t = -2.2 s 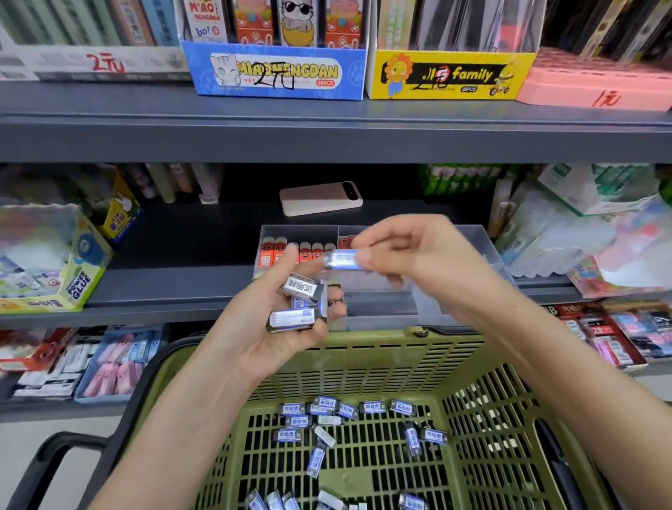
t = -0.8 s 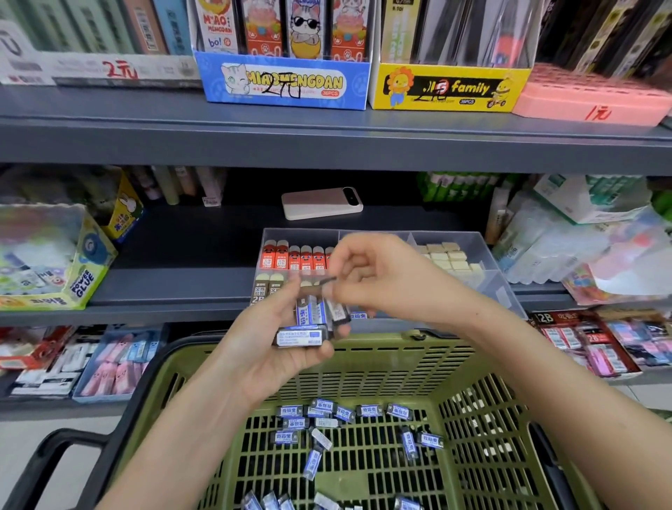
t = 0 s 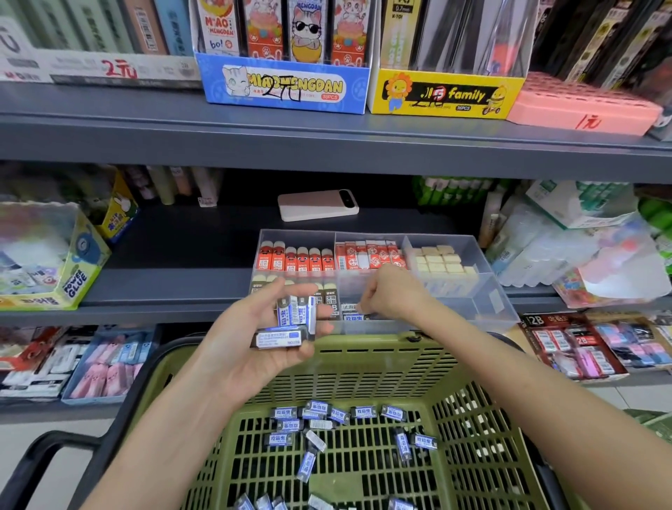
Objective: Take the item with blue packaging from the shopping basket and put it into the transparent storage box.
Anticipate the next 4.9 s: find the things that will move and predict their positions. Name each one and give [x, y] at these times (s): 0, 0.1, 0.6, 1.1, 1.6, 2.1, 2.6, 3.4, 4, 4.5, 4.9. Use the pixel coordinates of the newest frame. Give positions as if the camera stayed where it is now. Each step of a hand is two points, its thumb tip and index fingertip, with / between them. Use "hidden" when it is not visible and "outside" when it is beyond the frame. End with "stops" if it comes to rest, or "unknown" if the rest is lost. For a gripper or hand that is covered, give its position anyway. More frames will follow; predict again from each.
transparent storage box: [382, 280] [382, 280] [382, 280] [382, 280] [382, 280] [382, 280] [382, 280] [382, 280] [361, 279] [332, 279] [332, 279]
blue-label eraser: [353, 308] [352, 308] [332, 306] [309, 304] stops
blue-label eraser: [310, 314] [315, 316] [327, 314] [363, 290] [352, 298] [332, 296] [310, 294] stops
blue-label eraser: [297, 311] [292, 312] [298, 309] [268, 313] [279, 315] [339, 310] [388, 304] [394, 285] [361, 281] [349, 308] hidden
blue-label eraser: [280, 338] [284, 338] [290, 337] [254, 341] [264, 346] [311, 351] [297, 351] [230, 318] [223, 295] [177, 281] [181, 280]
blue-label eraser: hidden hidden hidden hidden hidden [312, 337] [297, 340] [232, 307] [217, 294] [202, 281] [188, 268]
left hand: [291, 277]/[325, 293] [293, 280]/[326, 294] [308, 290]/[332, 290] [273, 294]/[302, 292] [284, 295]/[312, 293] [320, 278]/[352, 285] [308, 290]/[338, 307] [254, 271]/[256, 293] [243, 259]/[242, 280] [192, 238]/[195, 248] [203, 233]/[208, 246]
right hand: [358, 303]/[367, 303] [360, 293]/[373, 304] [326, 301]/[327, 300] [377, 283]/[382, 295] [373, 287]/[378, 306] [338, 298]/[336, 303] [386, 304]/[388, 297] [402, 279]/[395, 275] [366, 278]/[366, 278] [346, 299]/[352, 296] [347, 309]/[346, 312]

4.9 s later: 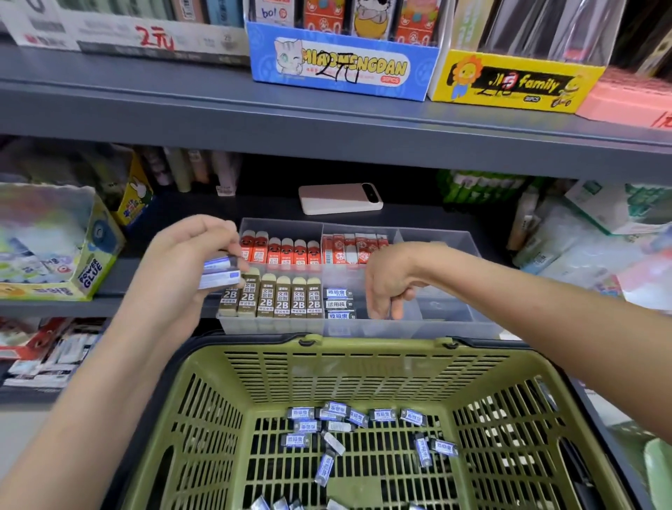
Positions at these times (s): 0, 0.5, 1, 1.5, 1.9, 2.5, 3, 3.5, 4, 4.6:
blue-label eraser: [220, 279] [278, 304] [353, 279] [372, 308] [384, 316] [386, 309] [381, 311] [377, 317] stops
blue-label eraser: [218, 264] [275, 291] [320, 300] [287, 284] [318, 290] [314, 288] [311, 279] [328, 288] [371, 260] [373, 291]
left hand: [233, 226]/[242, 240] [281, 241]/[301, 267] [335, 255]/[348, 265] [295, 298]/[306, 274] [325, 301]/[335, 305] [320, 299]/[328, 309] [314, 288]/[317, 276] [329, 296]/[320, 286] [362, 264]/[376, 277] [306, 299]/[304, 294]
right hand: [377, 310]/[374, 313] [363, 282]/[359, 297] [344, 285]/[338, 279] [364, 284]/[366, 285] [368, 293]/[365, 298] [369, 280]/[361, 282] [390, 285]/[386, 293] [354, 274]/[336, 267] [368, 272]/[367, 265] [371, 289]/[377, 287]

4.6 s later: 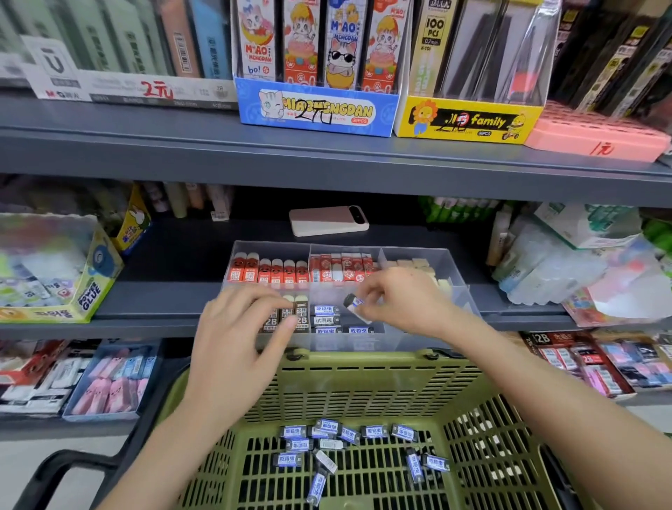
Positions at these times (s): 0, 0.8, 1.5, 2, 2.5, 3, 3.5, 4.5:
bunch of blue-label erasers: [312, 441] [312, 441] [299, 453] [288, 449] [288, 476] [277, 483] [307, 466] [324, 455]
blue-label eraser: hidden hidden hidden hidden hidden [342, 465] [363, 469] [393, 421]
left hand: [291, 313]/[290, 309] [255, 336]/[261, 329] [305, 465]/[301, 413] [306, 448]/[293, 421] [295, 433]/[308, 444] [294, 443]/[293, 445] [327, 471]/[316, 450] [356, 471]/[336, 466]
right hand: [355, 304]/[361, 302] [334, 333]/[326, 335] [323, 458]/[325, 414] [320, 457]/[330, 422] [319, 450]/[321, 450] [325, 479]/[337, 445] [360, 478]/[362, 462] [386, 421]/[380, 403]

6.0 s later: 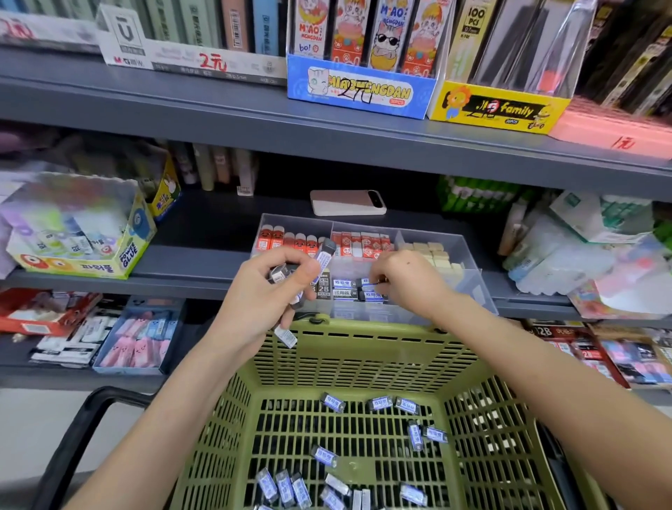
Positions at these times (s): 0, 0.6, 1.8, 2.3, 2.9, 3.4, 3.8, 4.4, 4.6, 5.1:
bunch of blue-label erasers: [294, 282] [304, 277] [313, 284] [310, 285] [307, 284] [313, 272] [261, 260] [279, 277] [284, 286] [305, 297]
blue-label eraser: [285, 335] [296, 334] [305, 330] [302, 330] [300, 330] [323, 305] [359, 272] [346, 288] stops
blue-label eraser: hidden hidden hidden hidden hidden hidden hidden [292, 260] [307, 264] [376, 245]
left hand: [319, 257]/[320, 265] [326, 252]/[328, 264] [329, 242]/[341, 266] [325, 241]/[337, 267] [317, 241]/[333, 267] [297, 218]/[317, 247] [238, 209]/[264, 231] [283, 238]/[292, 241] [299, 238]/[304, 240] [315, 247]/[327, 254]
right hand: [379, 280]/[373, 278] [385, 262]/[382, 263] [378, 294]/[383, 280] [376, 296]/[380, 285] [382, 291]/[389, 292] [322, 323]/[328, 311] [362, 276]/[367, 265] [344, 274]/[354, 295] [310, 277]/[316, 285] [381, 226]/[378, 236]

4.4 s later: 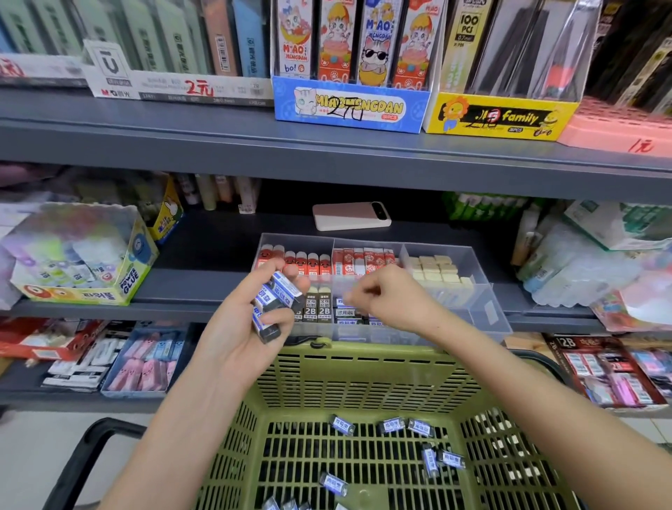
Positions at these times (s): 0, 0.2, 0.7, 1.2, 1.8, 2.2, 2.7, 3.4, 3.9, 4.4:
bunch of blue-label erasers: [274, 304] [280, 313] [301, 323] [271, 319] [277, 330] [283, 313] [265, 327] [281, 337] [294, 297] [306, 290]
blue-label eraser: [286, 287] [301, 291] [374, 267] [347, 316] stops
blue-label eraser: hidden hidden hidden [278, 308] [306, 295] [355, 279] [348, 305] stops
blue-label eraser: hidden hidden hidden hidden hidden hidden [277, 308] [346, 280] [348, 295] [348, 295]
left hand: [278, 262]/[287, 265] [293, 263]/[300, 263] [311, 271]/[324, 277] [280, 299]/[295, 291] [312, 292]/[326, 287] [311, 283]/[323, 281] [287, 288]/[300, 292] [324, 296]/[331, 280] [301, 309]/[300, 274] [313, 300]/[308, 266]
right hand: [345, 295]/[356, 316] [305, 304]/[311, 312] [380, 246]/[377, 256] [346, 309]/[352, 313] [334, 273]/[317, 263] [362, 273]/[367, 270] [354, 296]/[369, 311] [351, 291]/[357, 288] [350, 290]/[361, 294] [351, 272]/[347, 278]

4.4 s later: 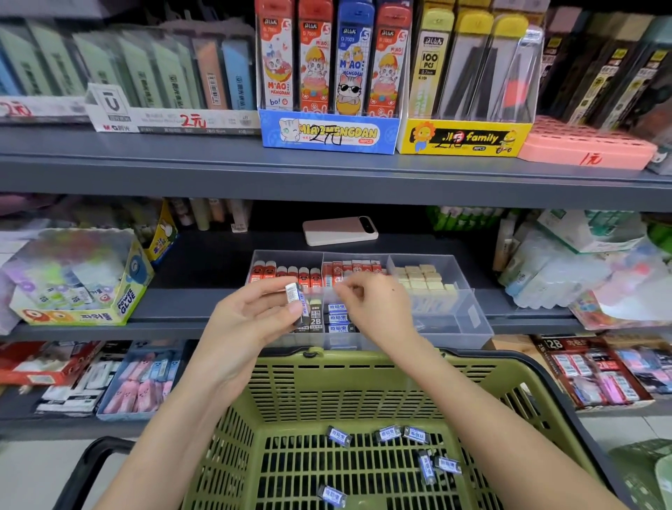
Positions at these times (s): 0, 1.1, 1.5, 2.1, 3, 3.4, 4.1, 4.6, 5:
bunch of blue-label erasers: [297, 301] [366, 313] stops
bunch of blue-label erasers: hidden hidden hidden hidden [346, 476] [311, 483] [310, 478] [307, 476] [333, 429]
blue-label eraser: hidden hidden hidden hidden hidden hidden hidden [356, 470] [375, 397]
left hand: [303, 308]/[298, 278] [345, 351]/[338, 326] [335, 345]/[333, 325] [339, 492]/[344, 456] [349, 435]/[365, 458] [333, 449]/[330, 469] [334, 448]/[337, 467] [346, 444]/[334, 454] [374, 385]/[368, 405]
right hand: [340, 282]/[336, 289] [358, 306]/[375, 322] [370, 312]/[378, 320] [423, 457]/[443, 425] [350, 455]/[355, 453] outside outside/[343, 480] [345, 478]/[348, 465] [364, 405]/[361, 386]

